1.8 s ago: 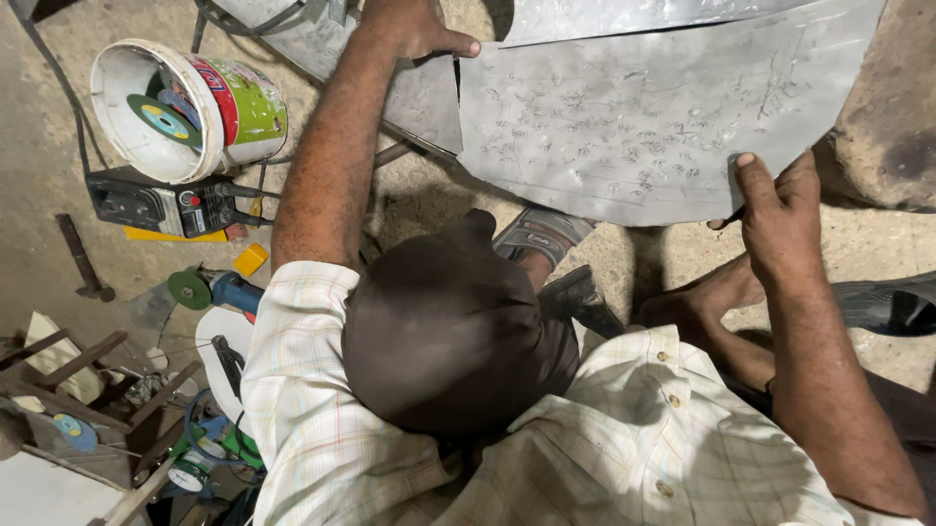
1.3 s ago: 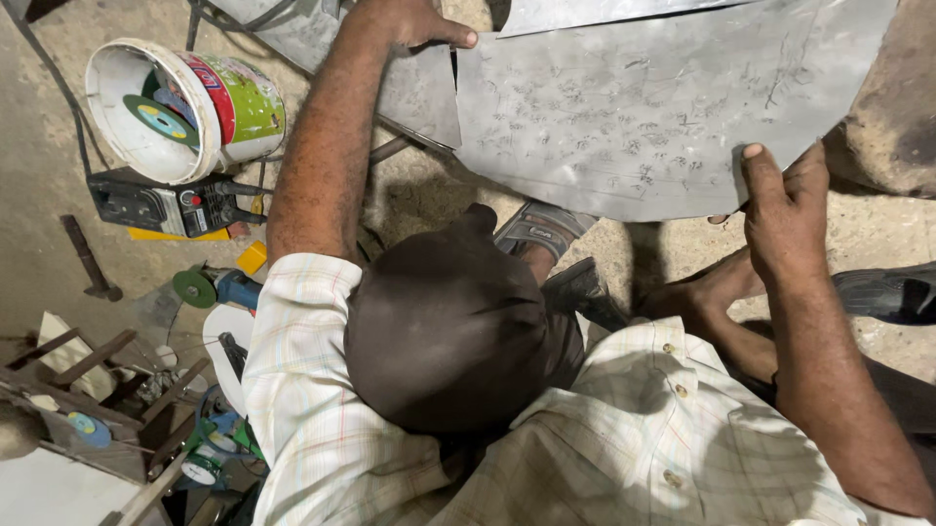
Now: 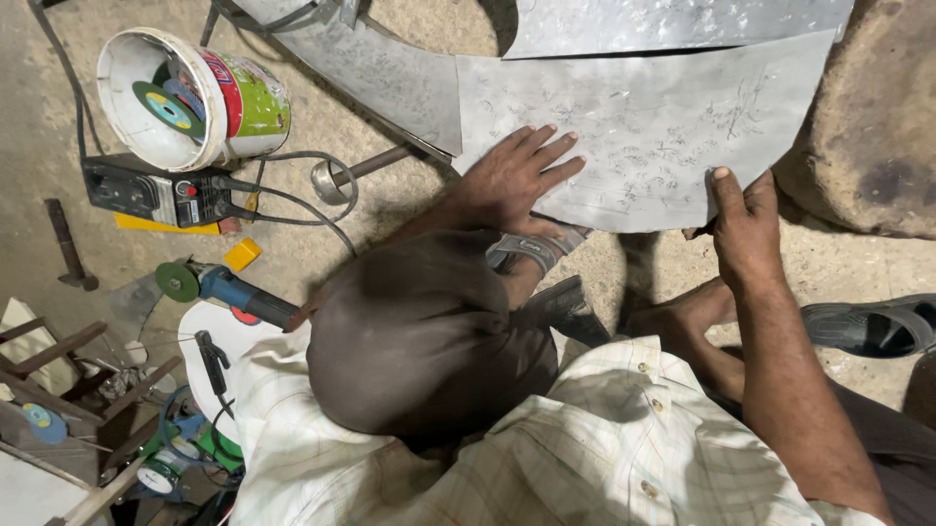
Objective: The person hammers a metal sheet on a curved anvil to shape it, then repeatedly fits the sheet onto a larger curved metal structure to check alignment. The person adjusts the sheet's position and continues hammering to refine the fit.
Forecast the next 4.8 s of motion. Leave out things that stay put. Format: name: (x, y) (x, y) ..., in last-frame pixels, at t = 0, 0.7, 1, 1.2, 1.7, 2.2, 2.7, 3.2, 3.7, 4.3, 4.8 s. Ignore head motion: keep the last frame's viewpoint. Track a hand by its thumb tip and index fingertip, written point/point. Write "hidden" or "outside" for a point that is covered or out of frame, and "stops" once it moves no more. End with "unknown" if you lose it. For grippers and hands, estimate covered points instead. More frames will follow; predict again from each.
curved hammered metal sheet: (636, 134) (617, 133) (612, 131) (608, 133) (612, 135) (615, 136) (614, 128) (609, 130) stops
left hand: (555, 235)/(577, 160) (548, 224)/(579, 162) (550, 227)/(579, 164) (554, 229)/(577, 165) (551, 230)/(577, 162) (560, 226)/(580, 153) (557, 224)/(581, 152) (558, 225)/(581, 153) (560, 226)/(585, 162) (561, 231)/(585, 165) (591, 242)/(611, 165)
right hand: (720, 171)/(727, 152) (719, 172)/(734, 155) (718, 172)/(737, 152) (722, 171)/(731, 155) (727, 169)/(731, 153) (729, 161)/(734, 140) (792, 107)/(826, 88) (793, 64)/(822, 34) (803, 70)/(836, 24) (806, 78)/(833, 18) (795, 72)/(823, 23)

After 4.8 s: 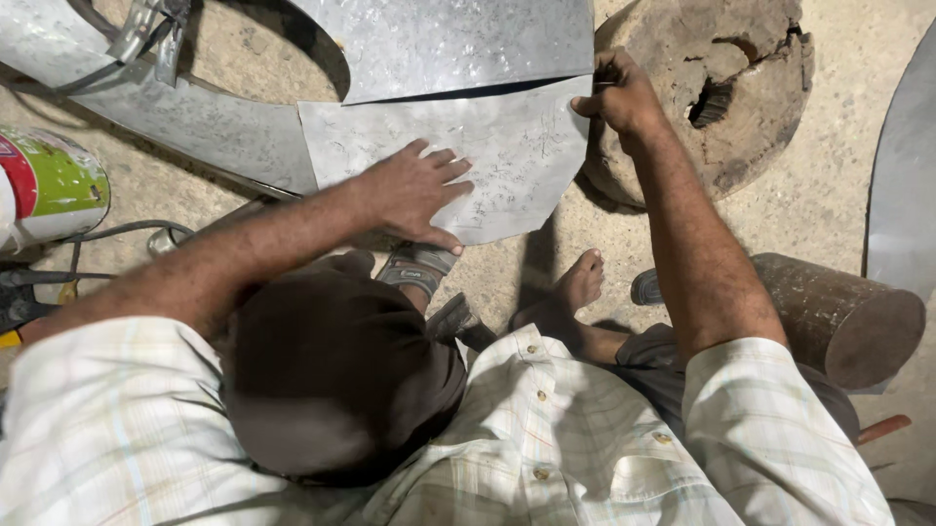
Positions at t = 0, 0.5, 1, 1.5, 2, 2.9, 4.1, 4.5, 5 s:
left hand: (457, 254)/(460, 185) (569, 251)/(574, 182) (557, 212)/(554, 159) (538, 206)/(559, 165) (544, 199)/(561, 159) (556, 205)/(549, 159) (282, 175)/(283, 190) (474, 198)/(454, 173) (492, 188)/(469, 167)
right hand: (573, 97)/(581, 62) (556, 92)/(572, 51) (566, 26)/(573, 33) outside/(579, 30) outside/(584, 30) (581, 118)/(584, 96) (577, 133)/(578, 113) (578, 129)/(578, 110) (583, 124)/(581, 106)

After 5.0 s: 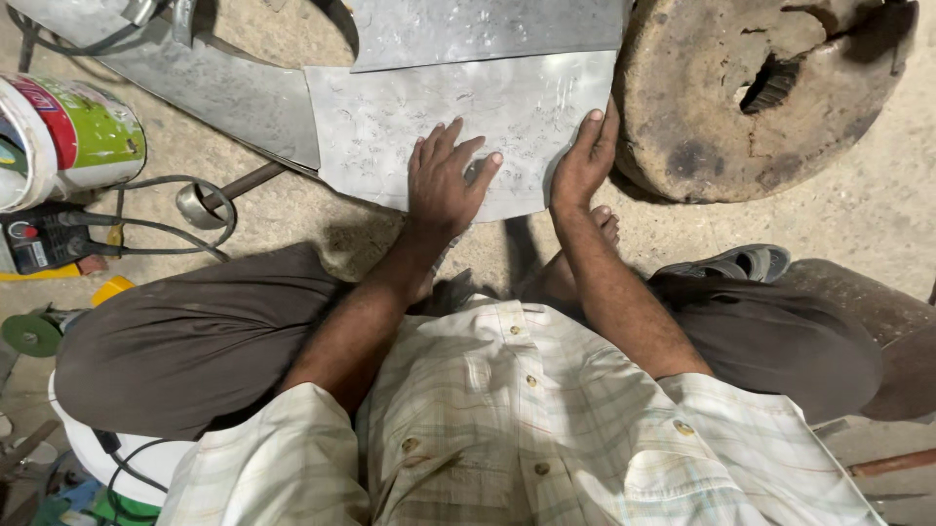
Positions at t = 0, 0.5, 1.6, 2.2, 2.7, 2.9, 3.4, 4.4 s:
curved hammered metal sheet: (461, 134) (455, 134) (477, 130) (479, 125) (472, 123) (471, 125) (447, 136) (469, 128)
left hand: (499, 165)/(479, 140) (504, 175)/(483, 132) (519, 179)/(476, 117) (522, 177)/(482, 119) (519, 162)/(481, 106) (508, 152)/(482, 110) (493, 233)/(509, 158) (495, 220)/(514, 163)
right hand: (603, 102)/(606, 79) (595, 116)/(608, 96) (588, 108)/(610, 97) (592, 103)/(618, 92) (589, 86)/(611, 66) (592, 82)/(620, 67) (586, 88)/(603, 68) (581, 95)/(618, 70)

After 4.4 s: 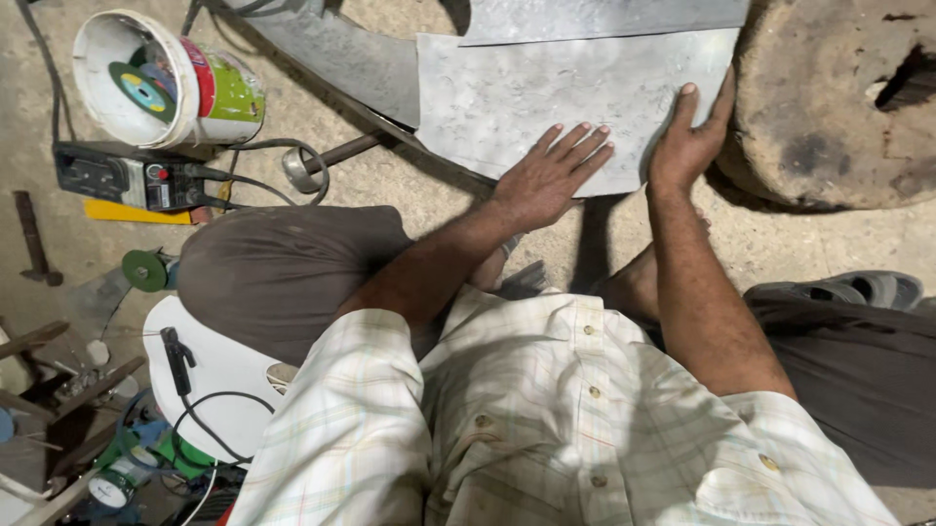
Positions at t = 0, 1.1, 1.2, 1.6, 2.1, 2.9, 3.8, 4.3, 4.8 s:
curved hammered metal sheet: (567, 110) (579, 121) (580, 124) (580, 130) (579, 129) (579, 126) (577, 132) (573, 133) (564, 120)
left hand: (581, 207)/(609, 147) (430, 33)/(397, 48) (434, 34)/(397, 48) (437, 51)/(393, 60) (434, 53)/(410, 51) (438, 52)/(412, 53) (439, 69)/(403, 64) (431, 69)/(401, 57) (522, 215)/(528, 142)
right hand: (692, 78)/(736, 54) (688, 101)/(729, 81) (688, 103)/(730, 84) (688, 107)/(730, 89) (689, 106)/(730, 86) (700, 102)/(735, 83) (706, 100)/(736, 84) (700, 103)/(729, 85) (701, 91)/(717, 69)

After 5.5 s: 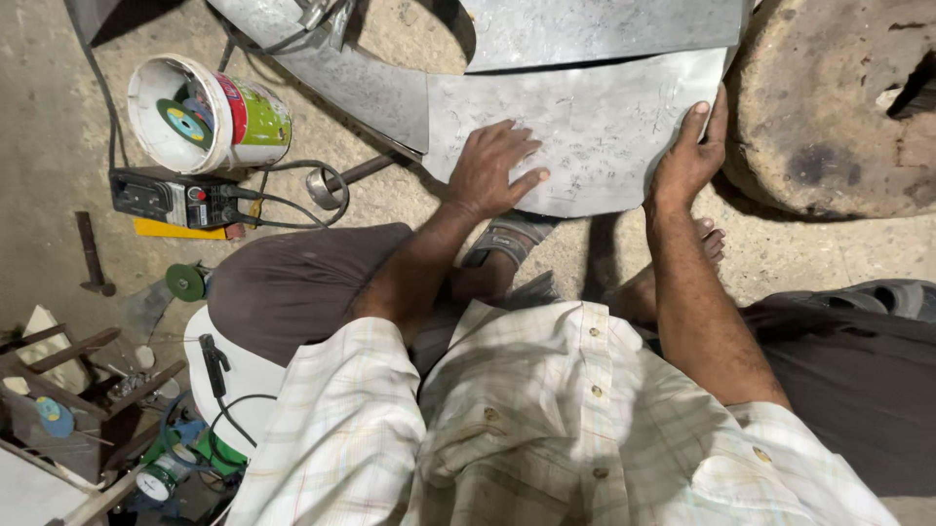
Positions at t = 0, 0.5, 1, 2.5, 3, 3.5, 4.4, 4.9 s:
curved hammered metal sheet: (570, 134) (560, 137) (553, 126) (555, 141) (555, 123) (567, 107) (572, 102) (561, 116)
wooden-handled hammer: hidden hidden hidden hidden hidden (743, 244) (481, 228) outside
left hand: (546, 173)/(532, 141) (534, 172)/(525, 153) (518, 165)/(506, 149) (662, 184)/(662, 115) (674, 188)/(670, 118) (667, 158)/(677, 116) (667, 178)/(677, 117) (654, 177)/(668, 121)
right hand: (704, 101)/(721, 79) (685, 90)/(738, 79) outside outside (775, 429)/(785, 420) (739, 287)/(774, 247) (499, 245)/(527, 206) (877, 213)/(914, 198)

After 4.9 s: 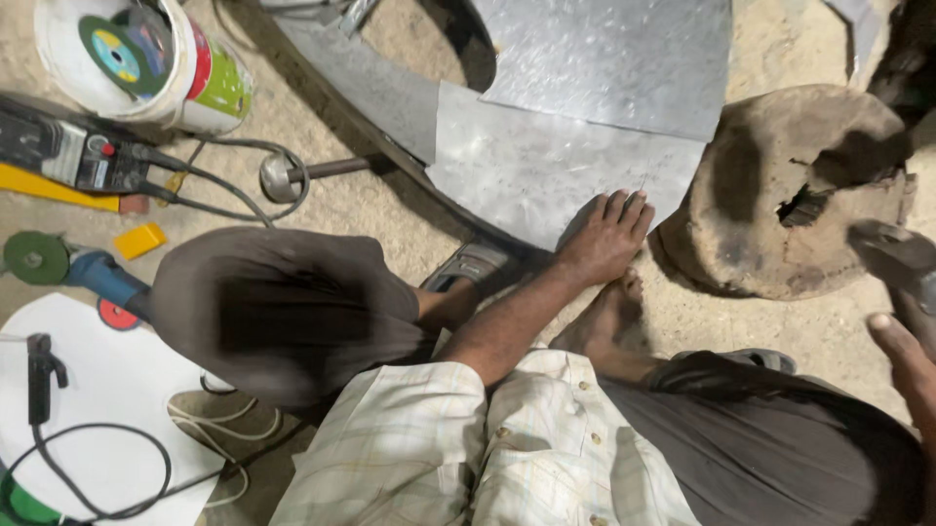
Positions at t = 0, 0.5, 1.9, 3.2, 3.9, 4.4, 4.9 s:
curved hammered metal sheet: (553, 172) (546, 176) (562, 176) (555, 180) (555, 178) (543, 179) (543, 193)
wooden-handled hammer: (914, 285) outside (779, 250) (759, 262) stops
left hand: (623, 244)/(647, 200) (632, 238)/(644, 204) (637, 246)/(647, 204) (626, 207)/(628, 197) (593, 330)/(587, 293) (582, 304)/(573, 292) (576, 309)/(573, 291)
right hand: (822, 306)/(836, 298) (928, 332)/(890, 340) (759, 279)/(785, 264) (645, 228)/(652, 223) (637, 228)/(653, 221) (628, 232)/(643, 219) (623, 239)/(645, 224)

